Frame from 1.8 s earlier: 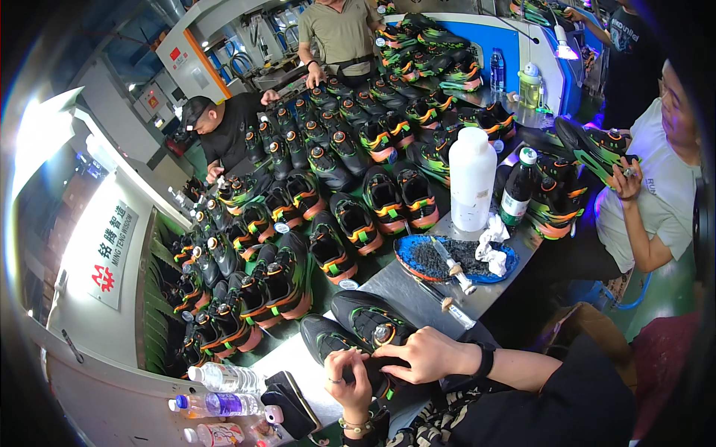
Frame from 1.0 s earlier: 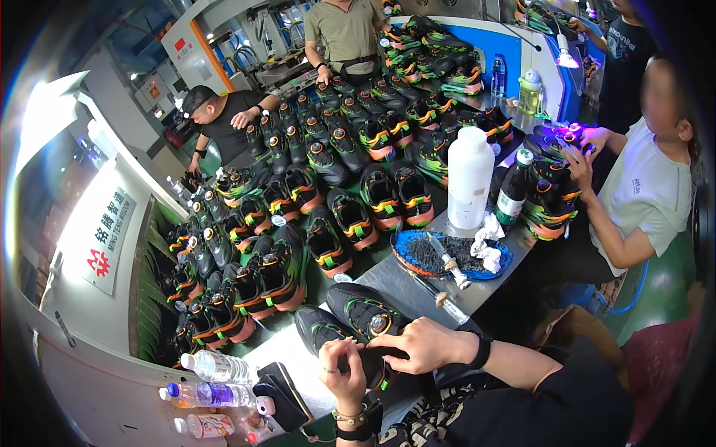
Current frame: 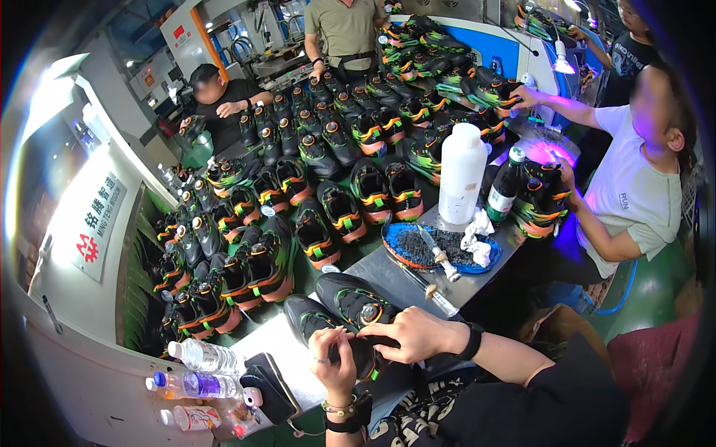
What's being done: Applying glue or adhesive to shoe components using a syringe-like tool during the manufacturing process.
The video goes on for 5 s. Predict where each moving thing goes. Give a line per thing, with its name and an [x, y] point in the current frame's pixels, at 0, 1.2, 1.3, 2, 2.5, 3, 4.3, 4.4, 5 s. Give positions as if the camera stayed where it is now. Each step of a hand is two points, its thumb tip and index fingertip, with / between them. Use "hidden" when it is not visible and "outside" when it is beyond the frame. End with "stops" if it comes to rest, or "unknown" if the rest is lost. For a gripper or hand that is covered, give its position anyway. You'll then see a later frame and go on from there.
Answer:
pair of black and green sneakers: [341, 316] [341, 316] [341, 316] [343, 315] [342, 314] [342, 314] [309, 325] [306, 320] [468, 56]
left hand: [339, 335]/[339, 329] [339, 335]/[340, 330] [339, 335]/[340, 330] [339, 334]/[340, 329] [339, 334]/[340, 329] [338, 334]/[339, 328] [338, 367]/[319, 354] [338, 375]/[316, 372] [407, 364]/[396, 325]
right hand: [380, 350]/[364, 333] [380, 348]/[361, 331] [380, 348]/[361, 331] [379, 348]/[362, 331] [375, 347]/[361, 331] [373, 346]/[361, 331] [344, 327]/[315, 309] [340, 316]/[308, 296] [478, 26]/[456, 18]

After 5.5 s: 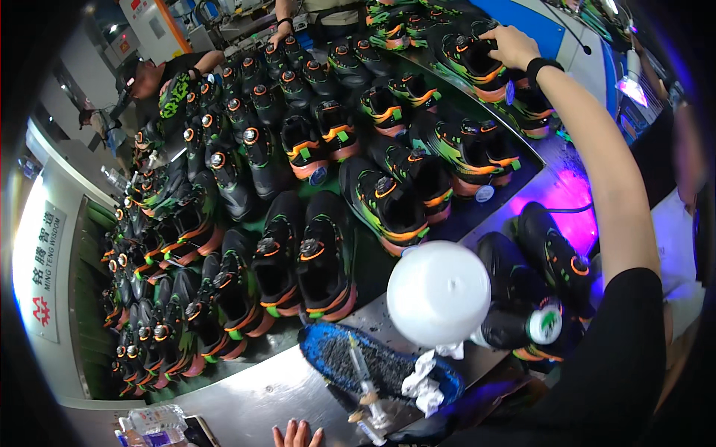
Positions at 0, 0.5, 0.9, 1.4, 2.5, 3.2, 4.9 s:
pair of black and green sneakers: [483, 65] [446, 60] [459, 68] [480, 72] hidden hidden hidden
black and green sneaker with dial: hidden hidden hidden hidden hidden [604, 428] [476, 404]
left hand: outside/[317, 429] outside/[317, 435] [318, 445]/[319, 430] [319, 439]/[321, 421] [313, 428]/[321, 413] [318, 437]/[323, 418] outside
right hand: [493, 52]/[481, 34] [455, 69]/[451, 53] [476, 73]/[454, 62] [529, 27]/[505, 18] outside outside outside

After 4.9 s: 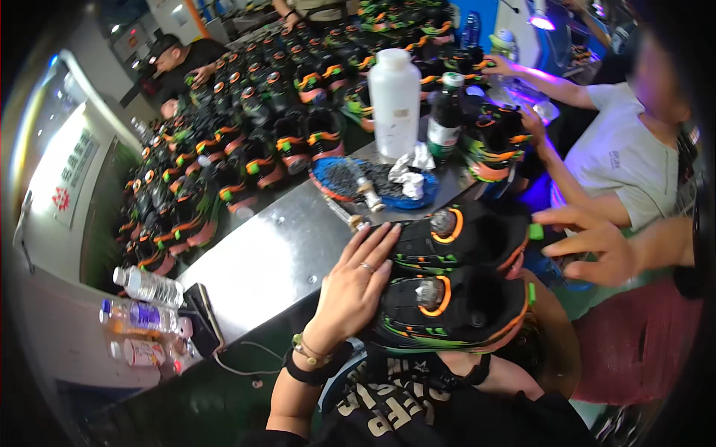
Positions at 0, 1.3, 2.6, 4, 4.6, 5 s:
black and green sneaker with dial: [459, 237] [311, 236] [353, 226] [373, 237] [359, 286] [381, 280]
black and green sneaker with dial: [453, 310] [271, 304] [253, 300] [270, 302] [245, 313] [257, 314]
left hand: [382, 264]/[390, 229] [246, 230]/[251, 216] [235, 324]/[221, 312] [275, 337]/[253, 340] [276, 344]/[276, 338] [287, 348]/[286, 348]
right hand: [569, 259]/[551, 234] [327, 271]/[322, 271] [345, 267]/[360, 234] [360, 297]/[394, 249] [367, 334]/[356, 339] [370, 329]/[364, 338]

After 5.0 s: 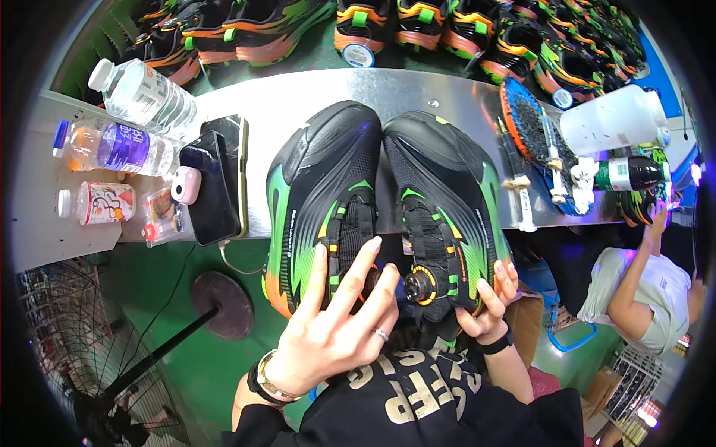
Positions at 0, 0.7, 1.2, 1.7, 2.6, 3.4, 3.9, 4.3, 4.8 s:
black and green sneaker with dial: [445, 218] [442, 223] [448, 218] [450, 218] [438, 204] [433, 208] [436, 207] [446, 204] [458, 208]
black and green sneaker with dial: [324, 207] [311, 210] [313, 212] [289, 207] [290, 198] stops
black-barreled syringe: [514, 174] [514, 174] [514, 174] [514, 174] [514, 174] [592, 200] [587, 207] [604, 210] [566, 171]
left hand: [377, 302]/[377, 302] [331, 315]/[333, 319] [334, 310]/[341, 317] [308, 291]/[308, 265] [425, 258]/[431, 218] [428, 278]/[440, 250] [437, 283]/[449, 251] [450, 290]/[466, 257] [455, 300]/[471, 267]
right hand: [452, 296]/[453, 312] [450, 301]/[453, 315] [448, 299]/[451, 314] [439, 305]/[440, 319] [479, 295]/[495, 242] [617, 267]/[579, 227] [645, 221]/[587, 240] [669, 220]/[612, 244] [670, 163]/[597, 219]

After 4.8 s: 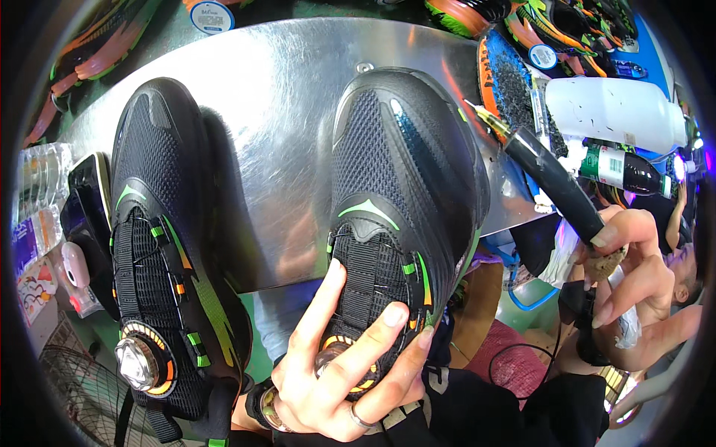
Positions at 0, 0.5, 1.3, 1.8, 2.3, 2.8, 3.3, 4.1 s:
black and green sneaker with dial: [403, 223] [410, 221] [407, 219] [390, 228] [475, 146] [481, 139] stops
black and green sneaker with dial: [173, 257] [173, 257] [173, 257] [173, 257] [173, 257] [173, 257] [209, 217] [281, 269]
black-barreled syringe: [576, 212] [573, 203] [577, 228] [644, 233] [608, 229] [597, 223] [580, 211] [564, 301]
left hand: [400, 364]/[420, 340] [404, 364]/[424, 342] [397, 363]/[423, 342] [399, 346]/[420, 329] [512, 142]/[519, 112] [499, 209]/[549, 107] [222, 347]/[180, 311] [272, 389]/[291, 381]

